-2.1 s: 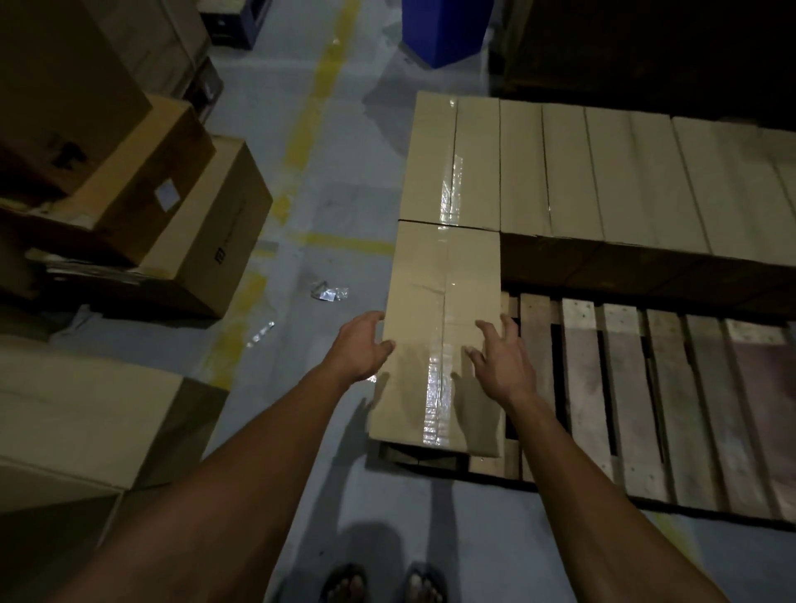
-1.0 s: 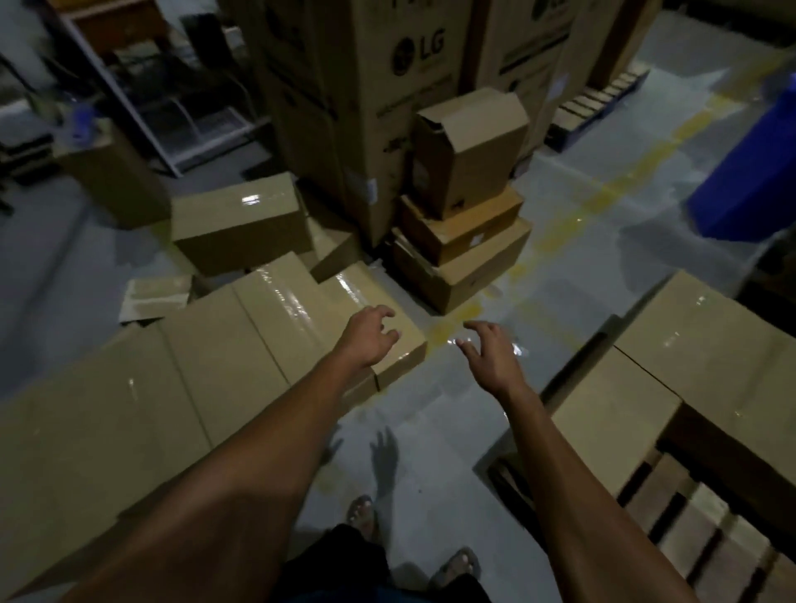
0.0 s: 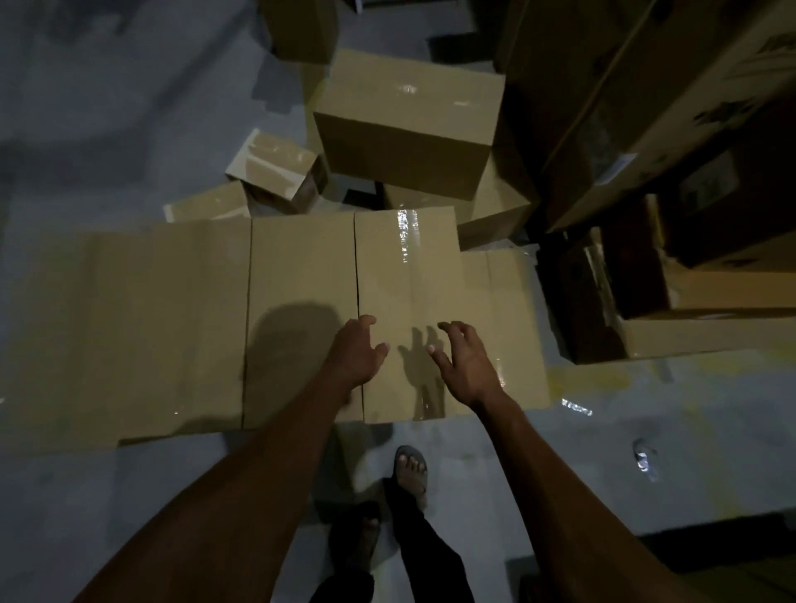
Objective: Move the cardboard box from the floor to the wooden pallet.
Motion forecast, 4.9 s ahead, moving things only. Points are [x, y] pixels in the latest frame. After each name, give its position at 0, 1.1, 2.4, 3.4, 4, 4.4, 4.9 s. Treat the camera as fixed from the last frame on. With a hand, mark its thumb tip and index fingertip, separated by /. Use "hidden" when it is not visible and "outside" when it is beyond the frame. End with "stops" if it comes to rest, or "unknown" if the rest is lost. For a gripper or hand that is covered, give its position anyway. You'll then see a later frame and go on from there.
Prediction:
taped cardboard box: [409, 313] [438, 329] outside outside outside outside outside
left hand: [387, 345]/[372, 320] [412, 333]/[379, 300] outside outside outside outside outside
right hand: [431, 348]/[441, 328] [474, 334]/[503, 314] outside outside outside outside outside

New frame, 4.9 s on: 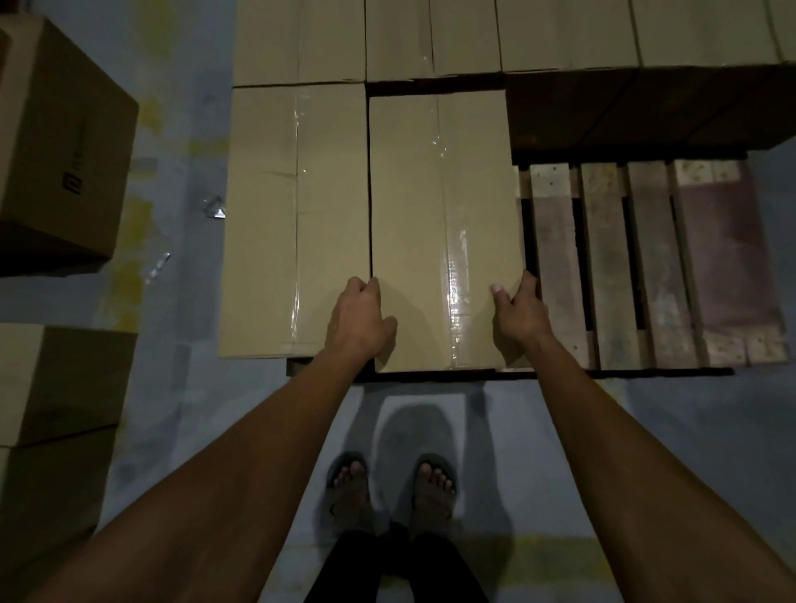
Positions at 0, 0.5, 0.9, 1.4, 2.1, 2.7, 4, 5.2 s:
taped cardboard box: [446, 230] [447, 229] [448, 238] [449, 244] [465, 242] stops
taped cardboard box: [297, 218] [297, 218] [297, 218] [297, 218] [299, 220] [306, 242] [310, 262] [314, 251]
taped cardboard box: [300, 40] [300, 40] [300, 40] [300, 40] [300, 40] [300, 40] [300, 40] outside
left hand: [392, 317]/[374, 297] [384, 352]/[366, 364] [379, 370]/[373, 375] [363, 367]/[367, 369] [250, 314]/[212, 301] [246, 343]/[215, 326] [240, 210]/[220, 198] [243, 74]/[240, 76]
right hand: [499, 284]/[524, 272] [500, 300]/[524, 287] [499, 317]/[525, 300] [496, 326]/[524, 310] [343, 310]/[366, 295] [355, 321]/[369, 319] [329, 192]/[348, 175] [357, 53]/[364, 49]

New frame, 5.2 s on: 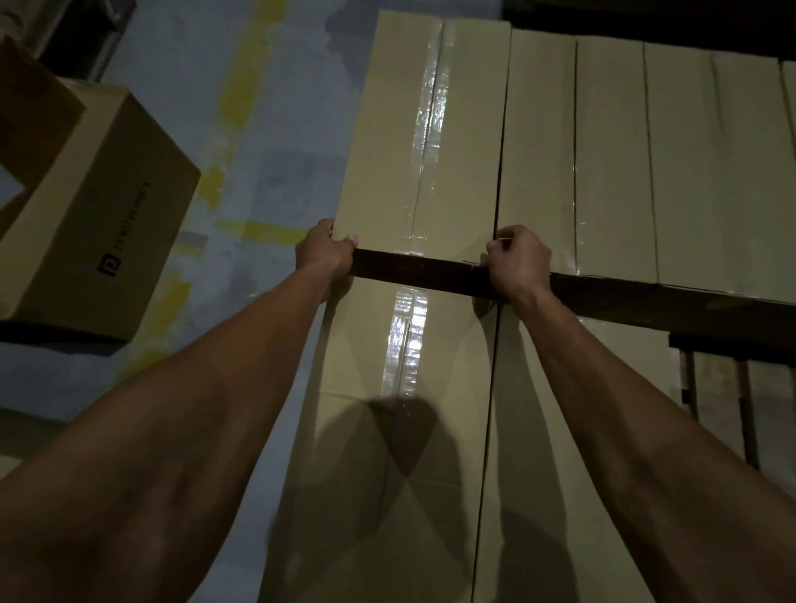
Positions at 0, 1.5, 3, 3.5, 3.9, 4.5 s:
taped cardboard box: [585, 454] [585, 454] [585, 454] [585, 454] [564, 488] [559, 479]
taped cardboard box: [427, 137] [428, 158] stops
left hand: [351, 232]/[343, 227] [339, 280]/[338, 282] [330, 275]/[331, 282] [415, 366]/[367, 323] [530, 548]/[496, 449] [526, 541]/[507, 461]
right hand: [497, 241]/[501, 231] [469, 316]/[513, 272] [466, 313]/[494, 289] [560, 406]/[637, 379] [597, 524]/[679, 505] [591, 514]/[684, 507]

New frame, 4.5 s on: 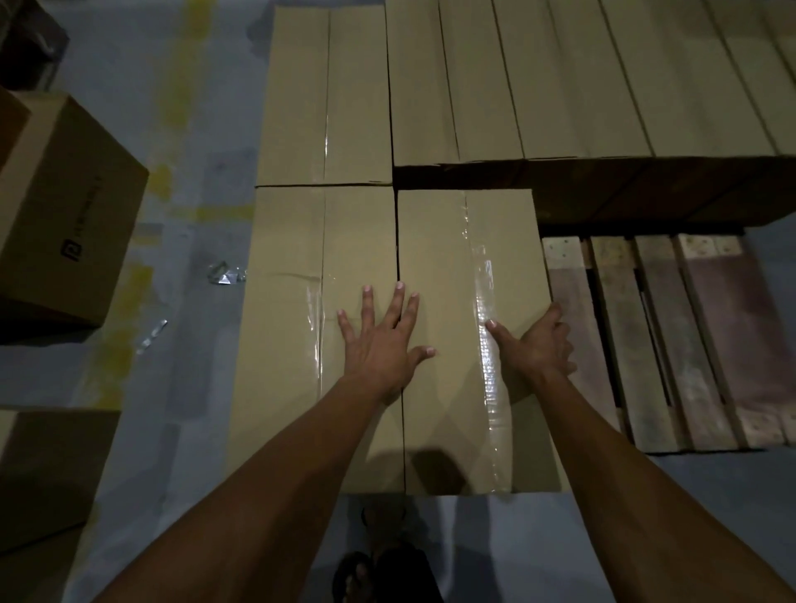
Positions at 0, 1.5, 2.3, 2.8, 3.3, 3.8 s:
taped cardboard box: [479, 332] [472, 298] stops
left hand: [434, 344]/[411, 290] [434, 157]/[397, 138] [405, 156]/[393, 146] [391, 145]/[387, 152] [392, 155]/[388, 167] [391, 156]/[391, 169]
right hand: [487, 323]/[558, 307] [506, 145]/[520, 136] [523, 163]/[523, 149] [524, 165]/[521, 156] [520, 177]/[514, 171] [519, 186]/[517, 174]

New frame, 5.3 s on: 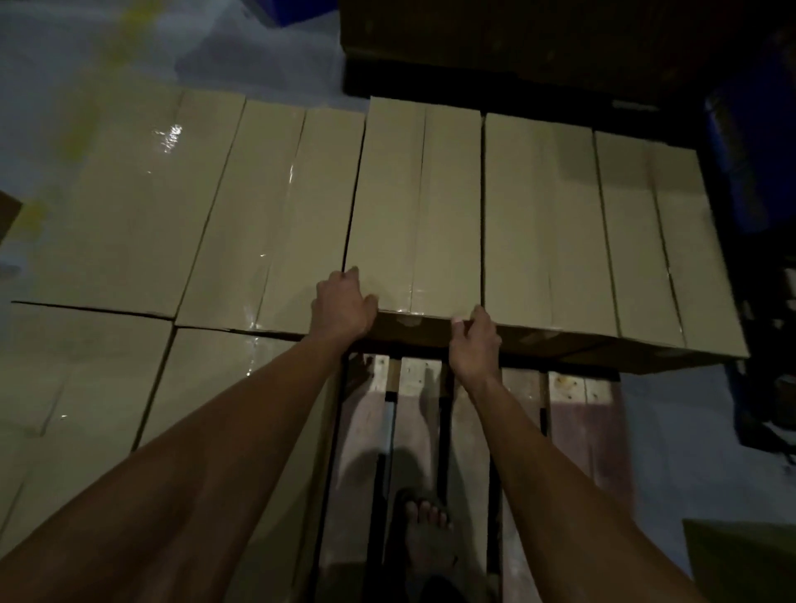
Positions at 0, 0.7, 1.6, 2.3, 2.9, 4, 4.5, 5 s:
taped cardboard box: [419, 209] [421, 209] [419, 222] [416, 228] stops
taped cardboard box: [547, 224] [547, 224] [547, 224] [547, 224] [545, 225] [547, 225] [555, 237] [552, 242]
left hand: [373, 294]/[353, 278] [363, 282]/[343, 273] [346, 285]/[332, 290] [353, 292]/[337, 295] [514, 301]/[492, 302] [525, 317]/[499, 320] [516, 334]/[516, 344] [492, 353]/[481, 331]
right hand: [459, 317]/[480, 306] [463, 314]/[481, 301] [465, 330]/[484, 321] [474, 337]/[491, 322] [586, 329]/[612, 332] [592, 340]/[613, 331] [606, 362]/[624, 343] [607, 368]/[625, 347]

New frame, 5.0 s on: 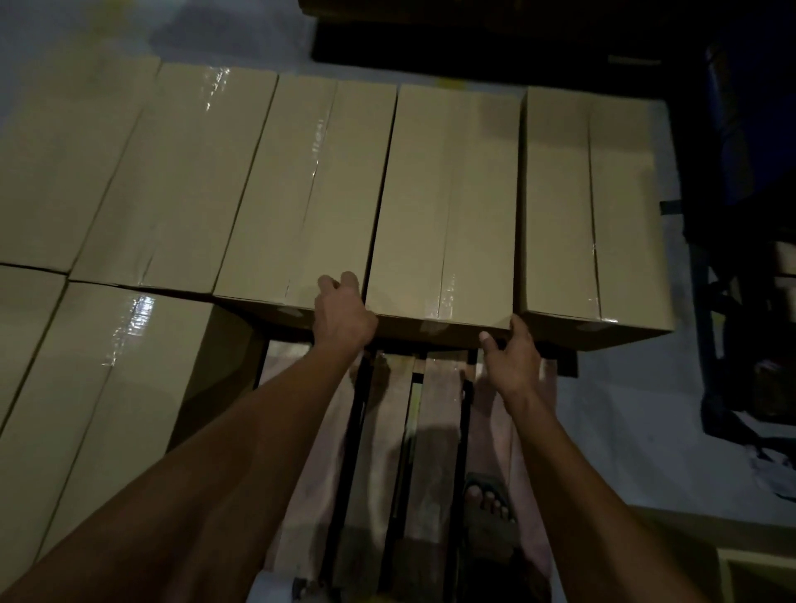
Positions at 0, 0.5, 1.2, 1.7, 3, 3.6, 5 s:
taped cardboard box: [595, 205] [595, 205] [595, 205] [595, 205] [594, 211] [593, 233] [623, 240]
left hand: [362, 315]/[354, 292] [353, 313]/[349, 276] [374, 307]/[363, 283] [370, 311]/[362, 288] [541, 289]/[520, 291] [535, 321]/[508, 308] [457, 341]/[425, 302]
right hand: [486, 335]/[515, 315] [482, 321]/[505, 313] [485, 324]/[513, 305] [485, 329]/[512, 308] [611, 310]/[674, 319] [601, 344]/[662, 344] [552, 371]/[569, 345]

